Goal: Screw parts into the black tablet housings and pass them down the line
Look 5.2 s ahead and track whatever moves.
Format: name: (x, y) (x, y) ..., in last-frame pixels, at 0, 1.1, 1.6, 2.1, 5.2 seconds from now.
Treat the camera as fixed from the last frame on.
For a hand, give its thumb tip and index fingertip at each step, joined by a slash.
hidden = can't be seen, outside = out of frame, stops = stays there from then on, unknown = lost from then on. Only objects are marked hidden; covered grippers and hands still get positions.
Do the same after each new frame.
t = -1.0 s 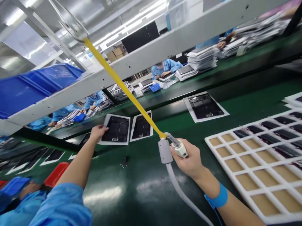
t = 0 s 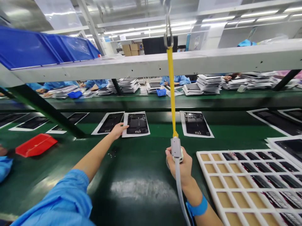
white electric screwdriver: (176, 155) (179, 161) (178, 164) hidden hidden
black tablet housing on white sheet: (137, 124) (145, 173) stops
small black plastic part: hidden (119, 146) (121, 145) (123, 146) (155, 148)
left hand: (130, 127)/(128, 125) (119, 151)/(121, 149) (121, 150)/(124, 148) (122, 150)/(124, 149) (159, 150)/(159, 148)
right hand: (168, 152)/(168, 149) (164, 157)/(167, 154) (162, 162)/(166, 157) unknown

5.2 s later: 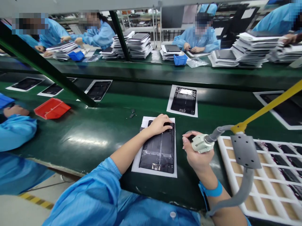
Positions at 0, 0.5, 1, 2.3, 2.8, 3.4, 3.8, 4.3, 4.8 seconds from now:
white electric screwdriver: hidden (201, 145) (205, 145) (223, 129) (223, 129) (215, 111) (192, 107) (187, 109) (218, 115)

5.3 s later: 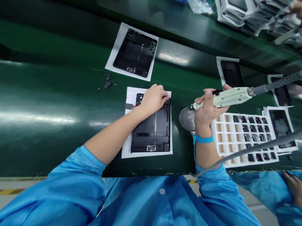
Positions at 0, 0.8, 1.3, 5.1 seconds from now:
white electric screwdriver: (228, 97) (225, 97) (224, 97) (214, 120)
left hand: (167, 97)/(166, 100) (167, 97)/(166, 100) (167, 97)/(165, 100) (139, 127)/(131, 129)
right hand: (209, 90)/(223, 85) (207, 89)/(218, 87) (206, 89)/(217, 87) (193, 113)/(202, 108)

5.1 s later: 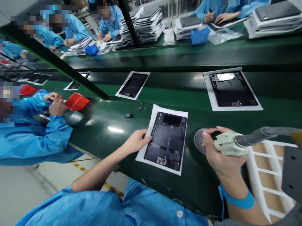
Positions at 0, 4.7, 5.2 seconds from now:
white electric screwdriver: (229, 143) (211, 126) (195, 122)
black tablet housing on white sheet: (166, 140) (118, 95) (118, 95)
right hand: (202, 133)/(213, 129) (217, 150)/(217, 120) (175, 129)/(184, 120)

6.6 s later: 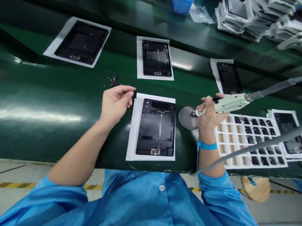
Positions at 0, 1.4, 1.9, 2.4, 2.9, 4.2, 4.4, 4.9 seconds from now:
white electric screwdriver: (227, 104) (229, 107) (221, 92) (206, 91) (201, 89) (237, 98) (208, 88) (204, 88)
small black plastic part: (134, 94) (170, 105) stops
left hand: (133, 92)/(134, 90) (170, 103)/(169, 105) (172, 103)/(171, 105) (172, 103)/(173, 105) (171, 102)/(171, 104) (152, 113)/(154, 107) stops
right hand: (209, 96)/(215, 96) (212, 99)/(217, 97) (199, 87)/(208, 84) (189, 84)/(196, 84) (185, 85)/(193, 85) (211, 89)/(220, 86) (188, 83)/(196, 80) (183, 84)/(192, 82)

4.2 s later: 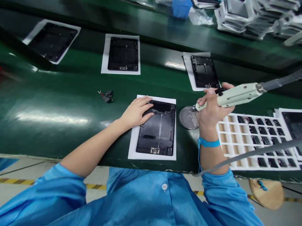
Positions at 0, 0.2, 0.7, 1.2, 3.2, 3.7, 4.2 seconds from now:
white electric screwdriver: (235, 95) (205, 87) (201, 87) (196, 87) (219, 110) (233, 108) (227, 107)
black tablet housing on white sheet: (157, 128) (157, 128) (157, 128) (157, 128) (105, 46) (143, 114) (152, 126)
left hand: (152, 114)/(155, 108) (152, 114)/(154, 107) (153, 114)/(155, 107) (149, 114)/(150, 106) (98, 46)/(102, 45) (131, 141)/(129, 129) (117, 116)/(115, 112)
right hand: (208, 88)/(218, 85) (185, 83)/(194, 80) (181, 84)/(190, 82) (178, 85)/(186, 83) (202, 104)/(207, 102) (213, 101)/(220, 99) (207, 101)/(213, 99)

